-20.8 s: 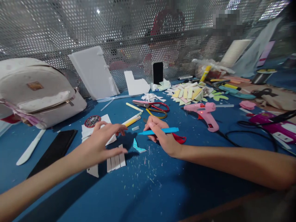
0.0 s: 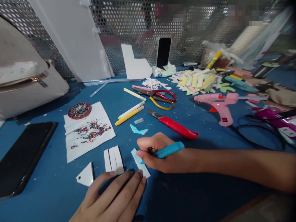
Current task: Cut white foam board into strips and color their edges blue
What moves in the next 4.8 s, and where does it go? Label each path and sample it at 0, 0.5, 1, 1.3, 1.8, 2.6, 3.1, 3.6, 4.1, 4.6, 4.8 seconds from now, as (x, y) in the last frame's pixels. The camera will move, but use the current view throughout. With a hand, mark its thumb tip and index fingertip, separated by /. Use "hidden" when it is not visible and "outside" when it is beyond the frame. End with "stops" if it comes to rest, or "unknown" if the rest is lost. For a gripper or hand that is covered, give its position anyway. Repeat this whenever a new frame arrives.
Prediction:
blue marker pen: (163, 153) (161, 156) (164, 155) (162, 151) (159, 146) (160, 151) (160, 149) (159, 148) (155, 141) (155, 143) (154, 146)
left hand: (138, 205)/(143, 183) (142, 207)/(145, 182) (139, 205)/(145, 184) (141, 208)/(144, 184) (141, 207)/(144, 184) (143, 208)/(145, 183) (144, 209)/(145, 183) (145, 215)/(145, 183) (144, 220)/(147, 187) (139, 203)/(145, 184) (135, 199)/(145, 185)
right hand: (137, 155)/(155, 154) (136, 157)/(151, 156) (141, 162)/(158, 160) (136, 155)/(155, 152) (136, 153)/(156, 155) (136, 155)/(155, 156) (136, 152)/(154, 155) (136, 151)/(154, 154) (131, 139)/(146, 146) (132, 142)/(148, 146) (131, 143)/(146, 146)

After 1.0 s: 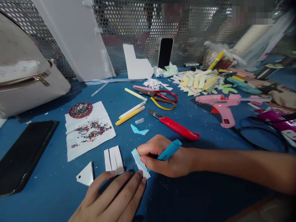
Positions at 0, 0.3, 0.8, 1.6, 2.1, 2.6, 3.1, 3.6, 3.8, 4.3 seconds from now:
blue marker pen: (165, 155) (162, 151) (160, 146) (161, 151) (161, 150) (160, 149) (156, 141) (156, 144) (155, 146) (155, 144)
left hand: (138, 206)/(145, 185) (140, 209)/(144, 185) (140, 208)/(144, 184) (143, 209)/(145, 184) (143, 209)/(145, 183) (145, 216)/(145, 184) (144, 221)/(147, 188) (138, 204)/(145, 185) (135, 199)/(145, 185) (139, 207)/(145, 187)
right hand: (141, 162)/(158, 160) (137, 155)/(155, 153) (136, 153)/(156, 155) (136, 155)/(155, 156) (136, 152)/(155, 156) (137, 151)/(155, 155) (131, 139)/(147, 146) stops

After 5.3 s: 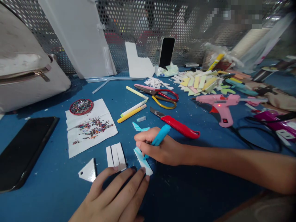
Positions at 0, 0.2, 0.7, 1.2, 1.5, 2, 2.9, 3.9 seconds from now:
right hand: (135, 143)/(151, 147) (133, 140)/(145, 144) (134, 139)/(147, 145) (135, 144)/(151, 149) (135, 147)/(151, 149) (135, 146)/(150, 148) (138, 153)/(156, 152) (136, 143)/(153, 146)

